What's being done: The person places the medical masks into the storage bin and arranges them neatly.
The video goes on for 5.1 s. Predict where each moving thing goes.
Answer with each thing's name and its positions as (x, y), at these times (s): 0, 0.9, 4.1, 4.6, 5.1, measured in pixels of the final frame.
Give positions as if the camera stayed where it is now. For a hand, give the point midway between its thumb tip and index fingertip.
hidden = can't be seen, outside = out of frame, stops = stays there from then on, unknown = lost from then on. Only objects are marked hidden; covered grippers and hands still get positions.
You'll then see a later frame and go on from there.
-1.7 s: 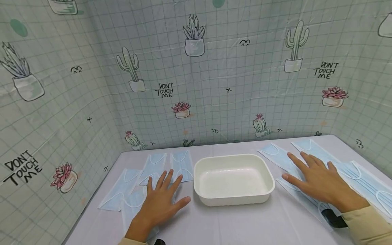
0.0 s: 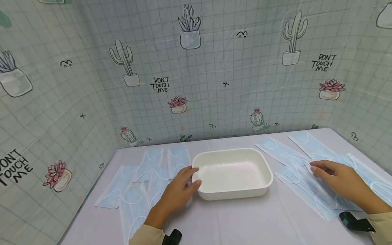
light blue medical mask: (325, 185) (325, 185) hidden hidden (329, 177)
right hand: (309, 166) (319, 168) unknown

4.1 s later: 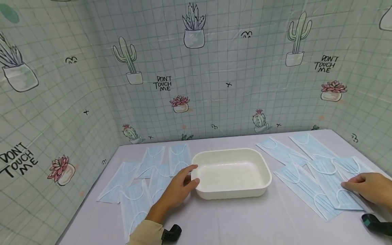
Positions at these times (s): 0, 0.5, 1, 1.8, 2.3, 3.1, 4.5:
light blue medical mask: hidden hidden (333, 178) (329, 176) (322, 175) (316, 169) (317, 149)

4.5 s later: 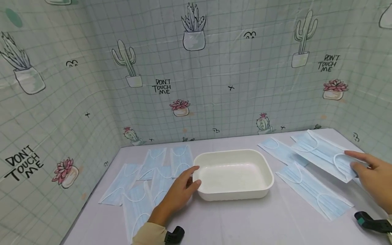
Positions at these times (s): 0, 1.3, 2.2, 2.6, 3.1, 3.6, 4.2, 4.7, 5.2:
light blue medical mask: (325, 155) (280, 136) (268, 140) (259, 144) (252, 148) (248, 159) (241, 164) (239, 167) (237, 171)
right hand: (351, 156) (299, 135) (288, 137) (278, 139) (268, 142) (261, 148) (252, 150) (249, 154) (247, 156)

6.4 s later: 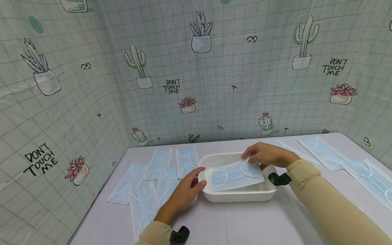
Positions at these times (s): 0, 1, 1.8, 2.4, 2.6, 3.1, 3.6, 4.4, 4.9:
right hand: (247, 161) (245, 160) (253, 150) (265, 145) (271, 145) (291, 153) (311, 159) (336, 175) (335, 180)

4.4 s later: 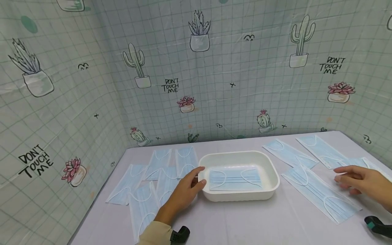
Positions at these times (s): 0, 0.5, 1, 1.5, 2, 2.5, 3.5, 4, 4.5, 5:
light blue medical mask: (318, 193) (318, 193) (318, 193) (317, 193) (317, 193) (319, 193) (320, 190) (318, 186) (315, 185) (311, 180)
right hand: (334, 172) (333, 176) (330, 186) (329, 187) (330, 188) (330, 185) (328, 173) (328, 174) stops

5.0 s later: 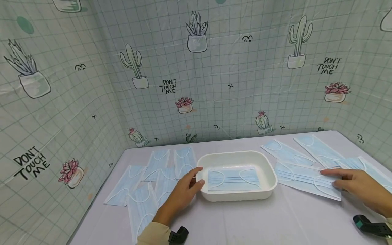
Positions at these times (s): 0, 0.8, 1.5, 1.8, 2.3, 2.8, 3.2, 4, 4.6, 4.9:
light blue medical mask: (308, 180) (309, 174) (307, 163) (307, 158) (301, 153) (295, 147) (286, 144) (274, 147) (260, 148) (258, 150)
right hand: (325, 176) (325, 169) (325, 157) (327, 154) (320, 148) (312, 142) (304, 139) (290, 140) (276, 140) (272, 142)

